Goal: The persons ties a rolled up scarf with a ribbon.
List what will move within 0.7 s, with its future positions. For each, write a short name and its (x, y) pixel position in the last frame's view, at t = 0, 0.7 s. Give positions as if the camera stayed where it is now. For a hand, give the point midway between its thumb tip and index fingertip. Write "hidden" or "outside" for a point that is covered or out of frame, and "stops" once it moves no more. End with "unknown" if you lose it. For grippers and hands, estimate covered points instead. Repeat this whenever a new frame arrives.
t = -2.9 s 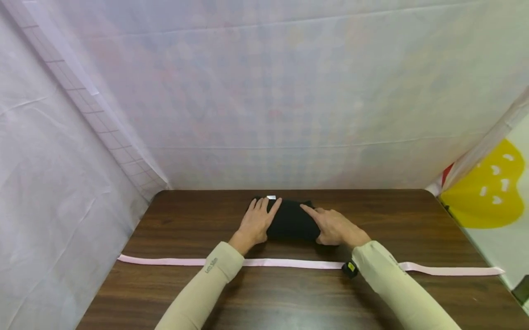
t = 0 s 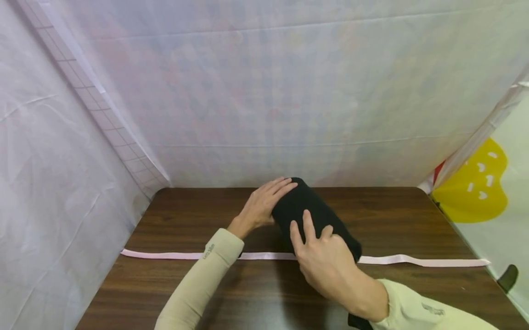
rolled black scarf: (317, 213) (302, 241)
left hand: (298, 202) (297, 218)
right hand: (303, 236) (287, 259)

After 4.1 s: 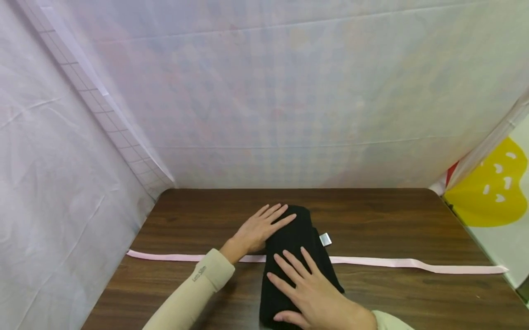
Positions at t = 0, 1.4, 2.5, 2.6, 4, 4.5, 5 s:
rolled black scarf: (296, 249) (294, 262) stops
pink ribbon: (340, 259) (340, 259) (340, 259) (340, 259) (340, 259) (258, 259) (259, 259)
left hand: (290, 225) (275, 221) (263, 231) (262, 231) (259, 249) (260, 252) (261, 255)
right hand: (279, 291) (314, 248) (345, 235) (346, 236) (346, 256) stops

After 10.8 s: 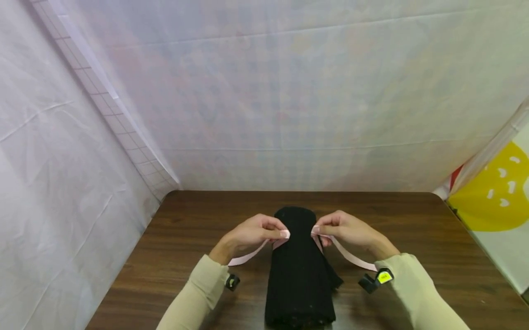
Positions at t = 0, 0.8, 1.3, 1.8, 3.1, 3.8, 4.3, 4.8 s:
pink ribbon: (283, 238) (286, 240) (287, 241) (292, 233) (301, 226) (296, 223) stops
left hand: (295, 235) (303, 233) (304, 232) (307, 229) (302, 226) (301, 222) (298, 220) (298, 211)
right hand: (320, 232) (311, 229) (310, 227) (306, 227) (299, 233) (301, 229) (302, 227) (303, 224)

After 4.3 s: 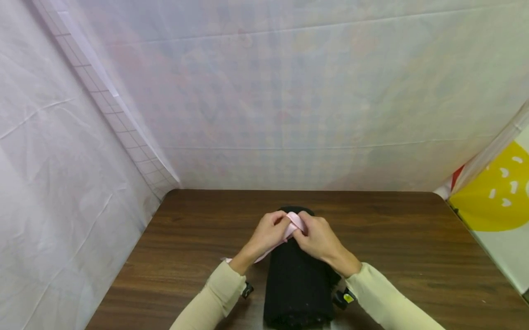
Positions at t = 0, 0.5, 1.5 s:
left hand: (299, 219) (299, 211) (287, 204)
right hand: (303, 227) (304, 223) (309, 216)

